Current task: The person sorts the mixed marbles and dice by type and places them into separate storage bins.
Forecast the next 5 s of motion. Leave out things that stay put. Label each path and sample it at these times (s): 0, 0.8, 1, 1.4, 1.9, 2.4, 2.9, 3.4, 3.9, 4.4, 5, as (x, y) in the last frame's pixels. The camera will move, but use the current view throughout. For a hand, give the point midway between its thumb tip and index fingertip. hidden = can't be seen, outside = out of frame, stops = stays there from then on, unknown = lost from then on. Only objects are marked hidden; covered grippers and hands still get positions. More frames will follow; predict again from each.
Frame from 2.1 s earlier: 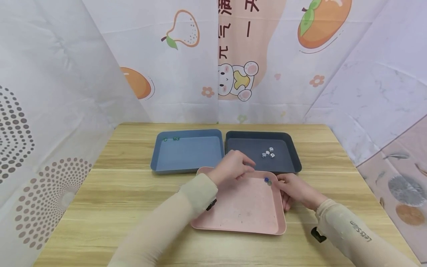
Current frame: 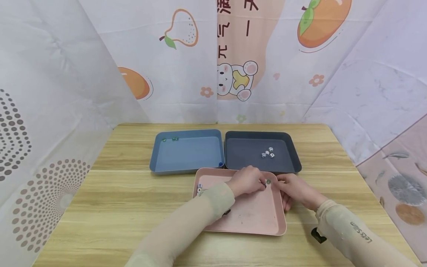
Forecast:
blue marble: (266, 180) (258, 179) (254, 175) (239, 159) (207, 145) (194, 144) (189, 148) (188, 147) (185, 138) stops
left hand: (265, 189) (258, 183) (253, 178) (238, 162) (206, 146) (192, 145) (186, 149) (185, 147) (191, 160) (189, 195) (191, 208)
right hand: (273, 188) (272, 189) (272, 189) (272, 188) (272, 189) (272, 189) (271, 189) (271, 189) (271, 189) (272, 180) (252, 171)

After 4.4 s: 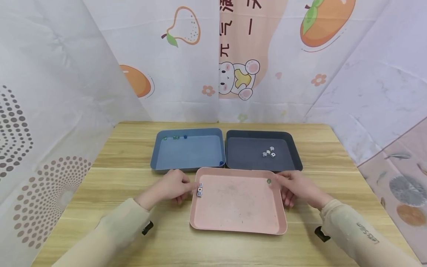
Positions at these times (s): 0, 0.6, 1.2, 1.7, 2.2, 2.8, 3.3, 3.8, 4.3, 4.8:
white die: (200, 185) (200, 185) (200, 185) (200, 185) (200, 185) (201, 186) (208, 180) (221, 171) (243, 154) (256, 148)
left hand: (189, 193) (192, 206) stops
right hand: (273, 180) (253, 170) (219, 178) (204, 184) (198, 188) (199, 189) (206, 182) (219, 172) (241, 155) (255, 149)

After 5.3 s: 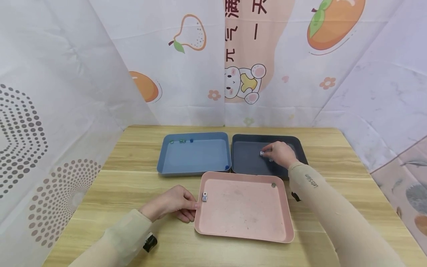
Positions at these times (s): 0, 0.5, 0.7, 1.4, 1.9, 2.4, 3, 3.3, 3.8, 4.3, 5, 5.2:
white die: (205, 194) (205, 194) (205, 194) (205, 194) (205, 194) (205, 194) (205, 194) (205, 195) (208, 194) (222, 182) (249, 156) (251, 152)
right hand: (262, 154) (263, 155) (259, 152) (229, 168) (219, 181) (210, 191) (203, 200) (202, 200) (206, 199) (221, 184) (248, 158) (251, 154)

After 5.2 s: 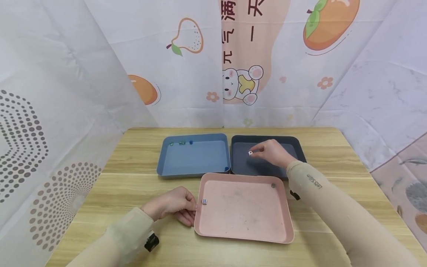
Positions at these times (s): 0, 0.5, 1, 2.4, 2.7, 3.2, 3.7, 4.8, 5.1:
white die: (204, 202) (204, 202) (204, 202) (204, 202) (204, 202) (204, 202) (204, 203) (242, 163) (253, 160)
right hand: (249, 155) (252, 152) (253, 158) (213, 183) (209, 198) (203, 209) (202, 208) (240, 165) (252, 162)

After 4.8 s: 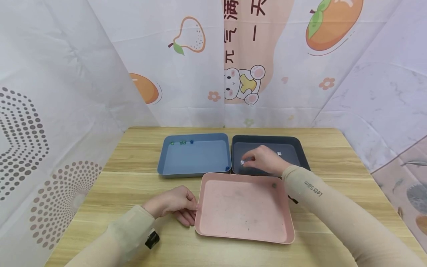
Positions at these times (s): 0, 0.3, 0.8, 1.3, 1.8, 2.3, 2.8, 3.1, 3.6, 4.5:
white die: (243, 162) (254, 160) (261, 161) stops
left hand: (196, 214) (196, 214) (196, 214) (197, 214) (196, 214) (195, 203) (214, 192) (229, 190) (254, 189) (270, 190)
right hand: (241, 165) (253, 162) (260, 163) (262, 162) (268, 161) (281, 174) (289, 190) (287, 194) stops

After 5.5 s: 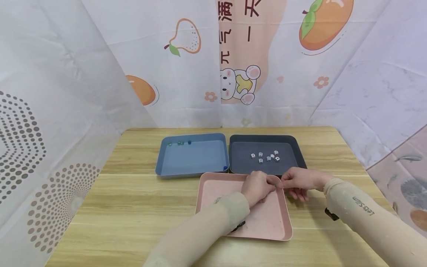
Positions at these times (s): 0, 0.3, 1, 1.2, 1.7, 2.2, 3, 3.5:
gray-green glass marble: (275, 186) (273, 185) (241, 171) (230, 161) (206, 151) (201, 149) (202, 150) (203, 152)
left hand: (275, 190) (274, 188) (240, 173) (229, 165) (205, 151) (199, 150) (200, 151) (200, 154)

